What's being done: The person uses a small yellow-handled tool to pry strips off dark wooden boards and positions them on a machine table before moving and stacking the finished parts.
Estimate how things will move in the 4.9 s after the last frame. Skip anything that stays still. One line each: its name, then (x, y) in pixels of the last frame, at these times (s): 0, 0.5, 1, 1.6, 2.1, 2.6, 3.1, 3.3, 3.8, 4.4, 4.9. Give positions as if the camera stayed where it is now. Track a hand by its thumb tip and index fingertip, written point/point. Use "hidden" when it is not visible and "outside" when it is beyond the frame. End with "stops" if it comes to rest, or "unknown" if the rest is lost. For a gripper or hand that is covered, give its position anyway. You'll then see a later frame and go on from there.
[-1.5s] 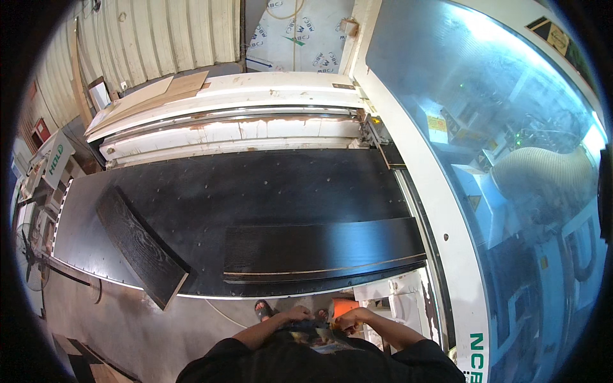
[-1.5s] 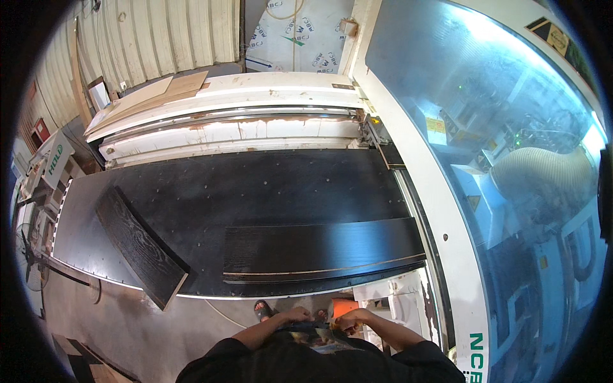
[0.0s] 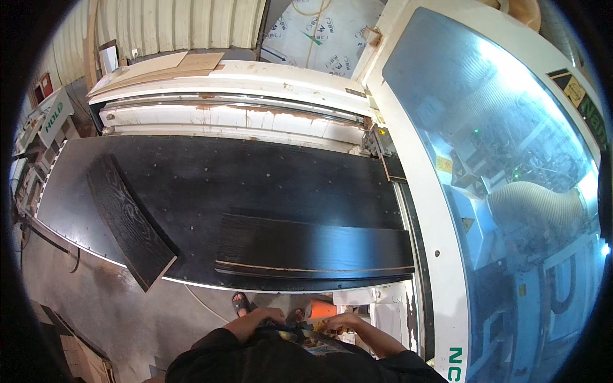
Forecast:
yellow-handled air blow gun: (320, 327) (307, 319) (295, 316) (299, 320) (304, 320) (342, 259) (390, 259) (385, 259) (325, 242) (348, 250) (370, 250)
dark wood-grain board: (395, 168) (395, 168) (395, 168) (395, 168) (395, 168) (395, 168) (338, 160) (336, 168) (310, 186) (302, 185) (303, 181)
left hand: (284, 325)/(280, 324) (258, 312)/(254, 311) (252, 309)/(249, 310) (225, 305)/(225, 305) (215, 302)/(222, 298) (256, 235)/(265, 228) (328, 177)/(332, 158) (334, 172)/(333, 156) (297, 195)/(299, 178) (284, 198)/(286, 179) (286, 196)/(289, 177)
right hand: (322, 331)/(324, 334) (311, 326)/(311, 327) (303, 324)/(307, 321) (303, 331)/(309, 330) (303, 328)/(306, 329) (334, 262)/(342, 269) (379, 259)/(382, 268) (378, 255)/(381, 263) (318, 238)/(329, 252) (338, 250)/(343, 271) (356, 245)/(364, 263)

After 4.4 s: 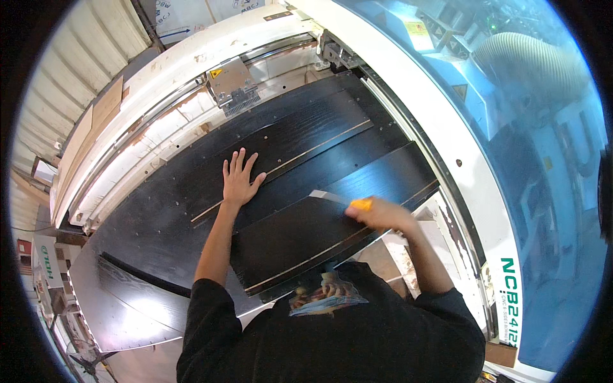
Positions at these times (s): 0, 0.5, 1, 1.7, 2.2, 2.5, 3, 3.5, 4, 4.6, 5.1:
yellow-handled air blow gun: (361, 205) (384, 193) (325, 262) (355, 232) (452, 222) (450, 240) stops
dark wood-grain board: (275, 150) (273, 145) (274, 144) (275, 143) (276, 140) (273, 147) (276, 146) (271, 167) (235, 236) (172, 279) (153, 302)
right hand: (350, 208)/(366, 222) (367, 193)/(383, 201) (315, 272)/(326, 265) (345, 235)/(360, 245) (446, 215)/(452, 219) (447, 234)/(453, 235) (363, 136)/(368, 125) (351, 121)/(362, 121) (343, 162)/(348, 156) (241, 261)/(242, 256) (242, 323)/(241, 319)

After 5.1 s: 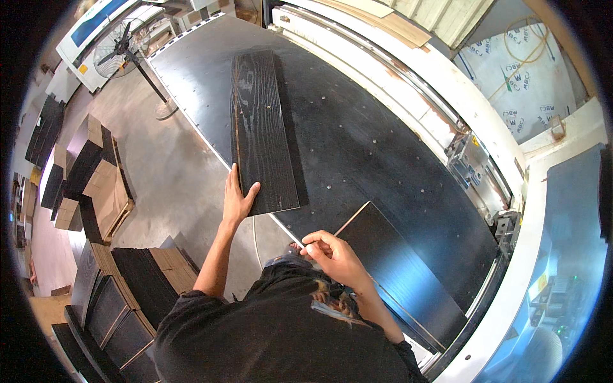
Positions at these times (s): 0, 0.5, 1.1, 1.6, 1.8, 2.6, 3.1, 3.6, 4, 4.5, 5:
dark wood-grain board: (404, 273) (404, 273) (404, 273) (413, 271) (433, 248) (467, 214) (469, 216) (469, 219) (468, 216) (470, 211) (467, 216)
left hand: (259, 184)/(234, 164) (255, 176)/(233, 157) (281, 180)/(270, 155) (367, 225)/(375, 201) (386, 204)/(391, 182) (420, 192)/(428, 181) (432, 195)/(439, 185) (436, 199)/(443, 184) (439, 199)/(438, 170) stops
right hand: (309, 248)/(306, 243) (326, 255)/(325, 247) (394, 302)/(408, 289) (402, 298)/(419, 283) (424, 272)/(439, 261) (465, 240)/(476, 238) (470, 245)/(480, 252) (463, 239)/(482, 250) (466, 241)/(484, 251) unknown

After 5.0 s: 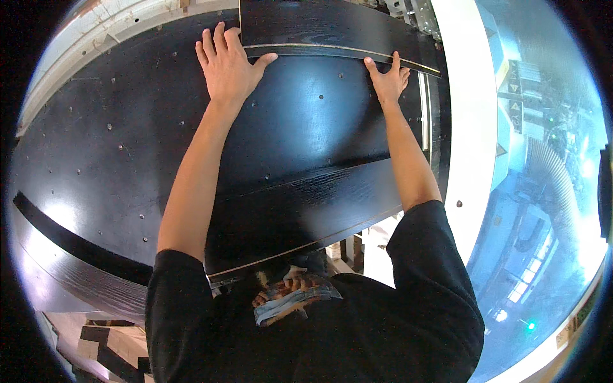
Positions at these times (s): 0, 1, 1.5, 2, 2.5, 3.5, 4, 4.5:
dark wood-grain board: (337, 29) (431, 73) (431, 73) (431, 73) (431, 73) (431, 73) (431, 73) hidden
left hand: (271, 53)/(234, 27) (258, 81)/(237, 46) (248, 98)/(232, 63) (353, 201)/(358, 154) (417, 312)/(436, 312) (415, 317)/(432, 327) (415, 316)/(433, 323) (415, 317)/(449, 317)
right hand: (363, 61)/(398, 54) (421, 159)/(410, 159) (473, 243)/(459, 249) (481, 293)/(467, 292) (465, 327)/(449, 315) (464, 319)/(444, 312) (448, 324)/(455, 306) (442, 328)/(456, 308)

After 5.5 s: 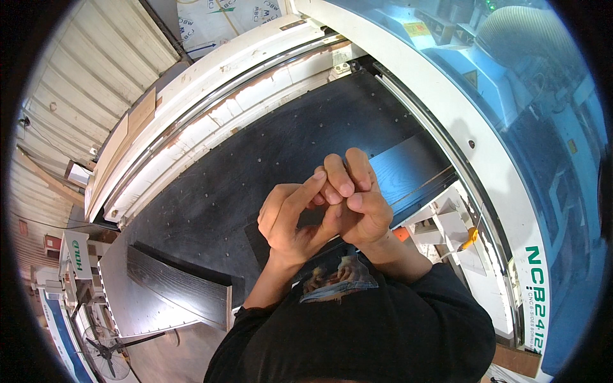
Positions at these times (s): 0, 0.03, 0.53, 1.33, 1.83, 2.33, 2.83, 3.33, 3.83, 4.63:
yellow-handled air blow gun: (472, 234) (472, 234) (472, 234) (472, 234) (472, 234) (472, 234) (475, 233) (475, 233) (433, 258) (405, 295)
left hand: (339, 200)/(319, 173) (339, 200)/(319, 173) (338, 201)/(315, 174) (330, 203)/(315, 180) (327, 202)/(322, 193) (325, 195)/(316, 204) (308, 184)/(318, 184) (263, 183)/(275, 181) (243, 173)/(254, 175) (237, 162)/(245, 170)
right hand: (351, 201)/(366, 188) (353, 201)/(366, 188) (371, 197)/(364, 191) (340, 199)/(340, 189) (330, 200)/(335, 191) (429, 177)/(432, 169) (468, 231)/(477, 231) (469, 227)/(472, 228) (425, 259)/(426, 259) (398, 296)/(401, 302)

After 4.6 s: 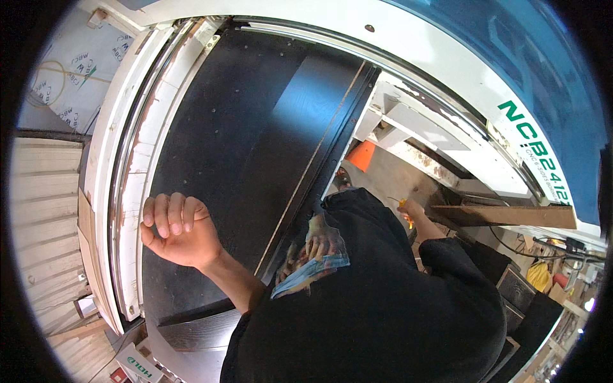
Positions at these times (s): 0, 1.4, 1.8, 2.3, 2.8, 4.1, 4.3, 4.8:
yellow-handled air blow gun: (403, 205) (389, 199) (388, 199) (387, 196) (391, 199) (301, 138) (294, 114) (263, 150)
dark wood-grain board: hidden (242, 29) (242, 29) (242, 29) (242, 29) (242, 29) (242, 29) (185, 91)
left hand: (139, 225)/(148, 227) (149, 211)/(160, 215) (151, 208)/(162, 212) (159, 208)/(168, 212) (158, 211)/(168, 214) (210, 146)/(202, 138) (205, 126)/(196, 119) (206, 109)/(192, 103)
right hand: (397, 210)/(403, 214) (386, 204)/(391, 205) (384, 204)/(391, 205) (381, 201)/(389, 204) (390, 206)/(394, 206) (305, 147)/(319, 146) (296, 130)/(313, 129) (276, 172)/(295, 163)

